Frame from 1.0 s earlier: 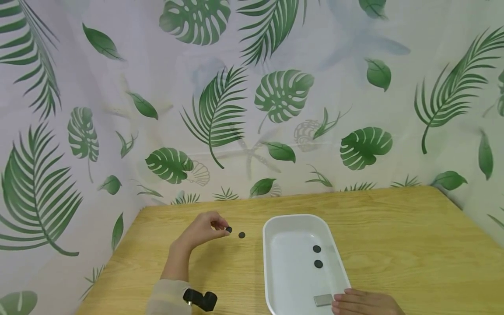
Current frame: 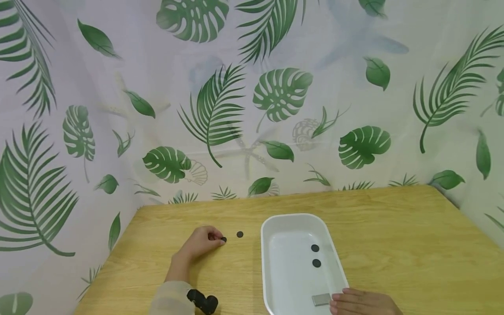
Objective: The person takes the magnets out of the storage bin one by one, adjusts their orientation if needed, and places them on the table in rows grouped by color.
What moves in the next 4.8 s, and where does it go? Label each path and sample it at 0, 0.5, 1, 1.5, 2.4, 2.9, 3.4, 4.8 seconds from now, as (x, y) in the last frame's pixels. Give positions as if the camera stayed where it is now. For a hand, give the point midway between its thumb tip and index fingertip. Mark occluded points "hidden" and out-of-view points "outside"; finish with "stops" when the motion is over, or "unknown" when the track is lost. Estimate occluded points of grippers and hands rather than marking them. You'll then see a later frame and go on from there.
left hand: (233, 233) (234, 228) (234, 227) (241, 229) (266, 221) (284, 220) (299, 220) (320, 242)

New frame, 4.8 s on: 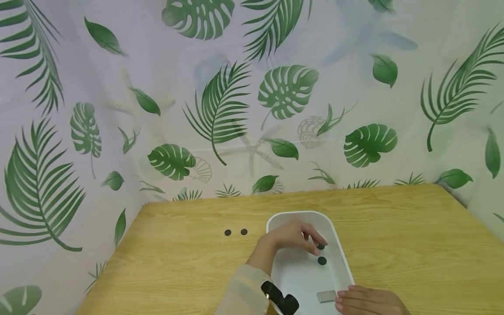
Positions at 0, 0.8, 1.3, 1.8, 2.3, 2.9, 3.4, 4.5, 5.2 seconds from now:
black round magnet: (322, 261) (322, 260) (319, 264) (316, 268) (315, 271) (318, 262) (320, 254) (323, 244) (320, 249)
left hand: (325, 241) (323, 253) (321, 255) (318, 259) (318, 259) (320, 252) (322, 247) (324, 238) (322, 242)

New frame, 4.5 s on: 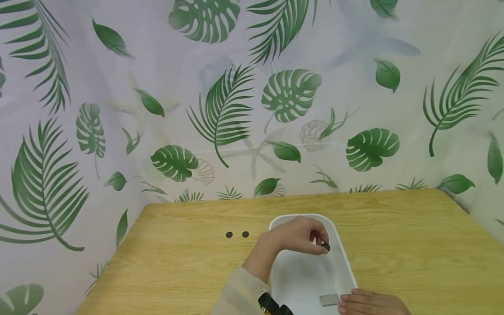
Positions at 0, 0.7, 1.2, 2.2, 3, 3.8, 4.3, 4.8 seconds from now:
black round magnet: (326, 247) (323, 252) (289, 235) (247, 234) (239, 239) (245, 246) stops
left hand: (327, 241) (324, 245) (293, 232) (255, 231) (249, 235) (254, 240) stops

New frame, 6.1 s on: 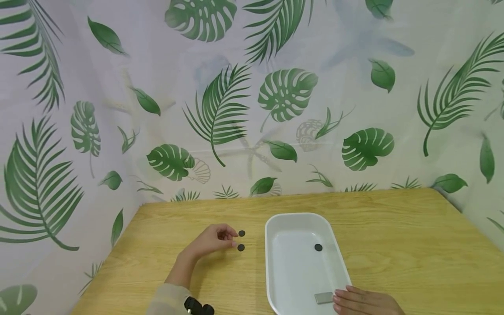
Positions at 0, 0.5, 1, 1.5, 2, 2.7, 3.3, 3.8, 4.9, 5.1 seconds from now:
black round magnet: (318, 248) (318, 248) (318, 248) (318, 248) (318, 248) (318, 248) (318, 248) (318, 248) (314, 255) (312, 257)
left hand: (246, 233) (251, 226) (259, 220) (270, 213) (286, 212) (311, 214) (319, 224) (319, 235) (316, 250) (315, 251)

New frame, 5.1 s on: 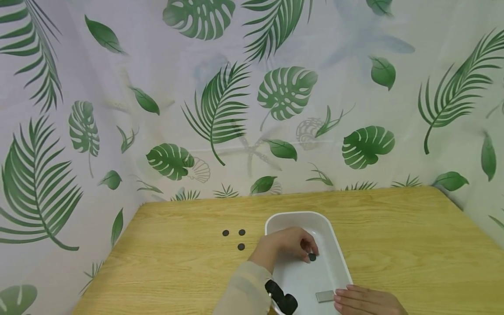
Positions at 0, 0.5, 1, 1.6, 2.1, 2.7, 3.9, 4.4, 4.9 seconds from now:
black round magnet: (312, 256) (313, 257) (315, 255) (315, 256) (319, 240) (315, 229) (294, 225) (277, 231) (255, 232)
left hand: (315, 249) (317, 248) (317, 248) (317, 246) (320, 235) (317, 225) (298, 222) (282, 228) (263, 229)

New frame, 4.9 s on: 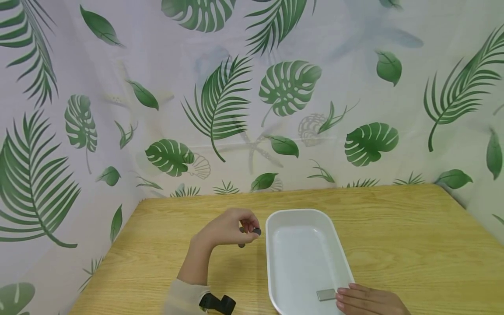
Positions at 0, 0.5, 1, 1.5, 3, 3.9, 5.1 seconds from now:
black round magnet: (257, 231) (237, 231) (226, 231) (224, 232) (223, 241) stops
left hand: (265, 227) (247, 227) (237, 227) (235, 228) (235, 235) (235, 236) (232, 228)

